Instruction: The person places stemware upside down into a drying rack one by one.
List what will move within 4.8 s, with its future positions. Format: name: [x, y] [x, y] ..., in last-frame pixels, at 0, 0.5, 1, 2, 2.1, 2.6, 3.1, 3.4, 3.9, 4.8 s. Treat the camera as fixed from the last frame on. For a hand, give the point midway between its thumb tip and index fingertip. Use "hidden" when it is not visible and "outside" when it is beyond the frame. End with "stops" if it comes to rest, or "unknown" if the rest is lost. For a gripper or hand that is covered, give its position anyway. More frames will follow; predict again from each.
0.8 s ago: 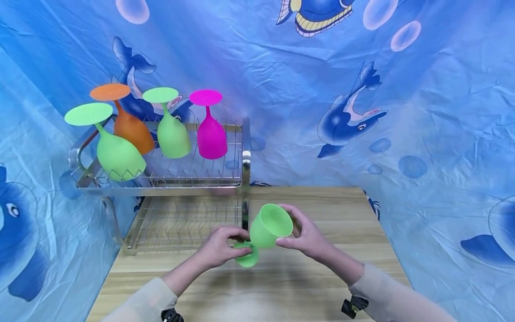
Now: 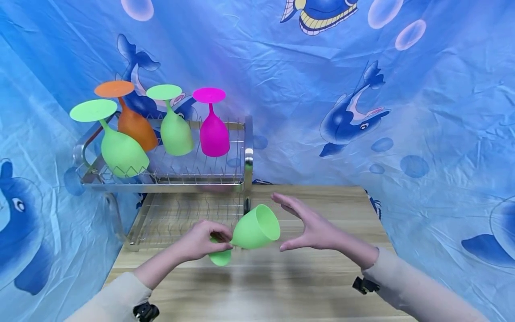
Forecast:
light green plastic wine glass: [250, 232] [246, 235] [246, 233] [254, 231] [250, 231] [240, 230] [234, 230] [231, 229] [225, 229] [142, 155]
left hand: [228, 249] [221, 250] [222, 246] [201, 238] [206, 238] [226, 223] [235, 224] [235, 224] [229, 223] [155, 149]
right hand: [271, 223] [258, 231] [258, 232] [269, 233] [266, 233] [255, 234] [249, 234] [246, 233] [241, 232] [253, 170]

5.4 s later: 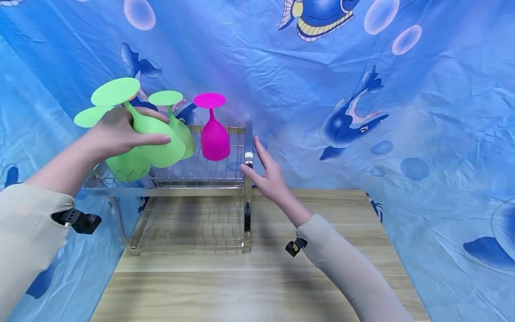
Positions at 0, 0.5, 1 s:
light green plastic wine glass: [152, 133] [160, 142] [165, 150]
left hand: [161, 129] [162, 121] [173, 143]

